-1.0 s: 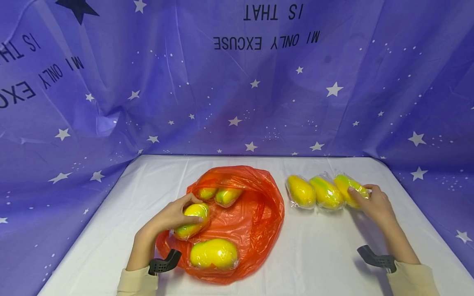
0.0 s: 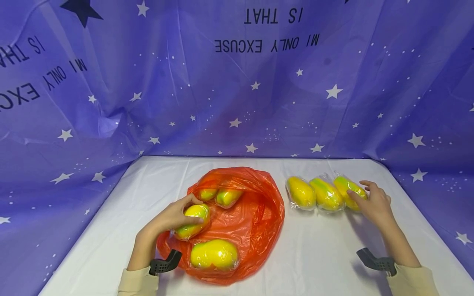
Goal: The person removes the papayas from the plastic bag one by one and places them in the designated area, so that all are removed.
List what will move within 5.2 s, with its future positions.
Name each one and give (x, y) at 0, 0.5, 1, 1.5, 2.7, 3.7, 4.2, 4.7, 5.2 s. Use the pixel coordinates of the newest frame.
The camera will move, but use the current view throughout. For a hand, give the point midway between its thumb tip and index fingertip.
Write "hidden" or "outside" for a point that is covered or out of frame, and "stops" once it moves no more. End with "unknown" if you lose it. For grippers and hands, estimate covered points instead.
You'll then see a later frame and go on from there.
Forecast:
plastic-wrapped yellow papaya: (214, 255) (214, 255) (214, 255) (214, 255) (214, 255) (214, 254) (212, 255) (216, 245) (225, 239)
right hand: (356, 187) (353, 181) (332, 183) (301, 195) (241, 234) (209, 254) (207, 258) (212, 248) (221, 240)

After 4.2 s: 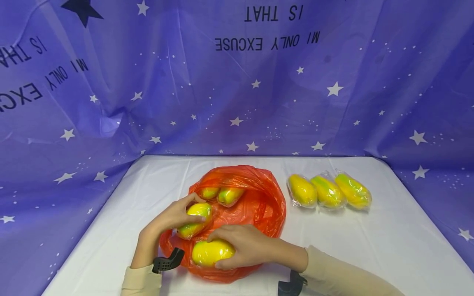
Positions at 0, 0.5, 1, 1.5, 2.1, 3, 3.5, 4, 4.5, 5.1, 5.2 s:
plastic-wrapped yellow papaya: (214, 253) (218, 243) (227, 237) (237, 223) (260, 217) (293, 214) (302, 220) (303, 225) stops
right hand: (210, 256) (214, 246) (223, 238) (235, 222) (258, 213) (294, 209) (303, 215) (304, 219) stops

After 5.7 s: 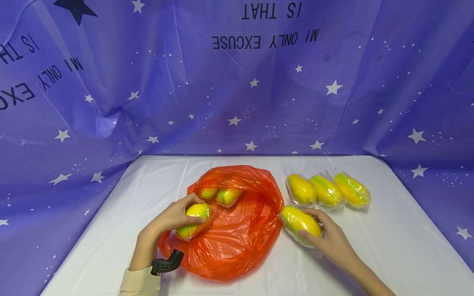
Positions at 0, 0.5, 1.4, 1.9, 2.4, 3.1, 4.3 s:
plastic-wrapped yellow papaya: (301, 226) (301, 225) (300, 224) (300, 224) (300, 224) (291, 221) (286, 214)
right hand: (300, 222) (301, 223) (281, 209) (248, 211) (246, 200) (238, 194) (231, 194)

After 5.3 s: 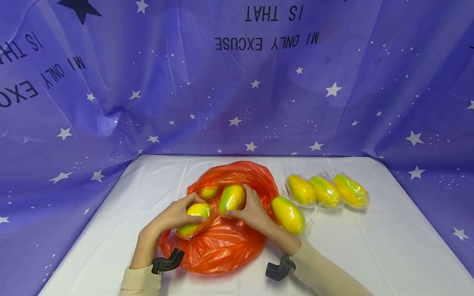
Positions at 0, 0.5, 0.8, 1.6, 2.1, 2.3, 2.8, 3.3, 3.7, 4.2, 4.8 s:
plastic-wrapped green-striped papaya: (233, 200) (235, 206) (239, 207) (260, 211) (276, 210) (285, 209) (302, 208) (316, 206) (322, 208) (322, 215) (322, 221)
right hand: (233, 198) (233, 203) (237, 207) (259, 211) (278, 209) (287, 209) (307, 208) (322, 208) (328, 210) (328, 217) (326, 220)

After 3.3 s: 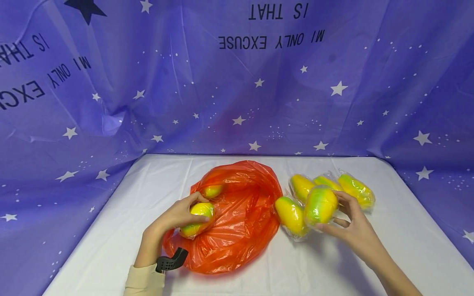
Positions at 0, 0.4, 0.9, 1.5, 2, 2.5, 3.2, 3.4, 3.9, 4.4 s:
plastic-wrapped green-striped papaya: (321, 206) (327, 208) (326, 216) (326, 222) (326, 225) (325, 225) (326, 228) (331, 229) stops
right hand: (327, 208) (332, 210) (333, 217) (330, 221) (329, 226) (328, 226) (328, 220) (326, 216) (306, 207) (262, 210)

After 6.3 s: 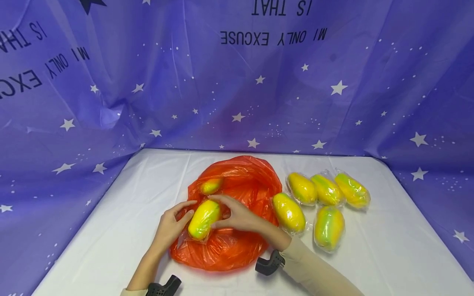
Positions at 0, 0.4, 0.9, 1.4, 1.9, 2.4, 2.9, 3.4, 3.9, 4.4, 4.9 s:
plastic-wrapped yellow-green papaya: (204, 219) (205, 219) (207, 219) (219, 216) (237, 211) (262, 210) (288, 204) (311, 203) (329, 203) (346, 210) (360, 219)
right hand: (207, 212) (208, 213) (212, 212) (226, 208) (246, 205) (273, 204) (302, 200) (327, 199) (345, 200) (363, 206) (376, 213)

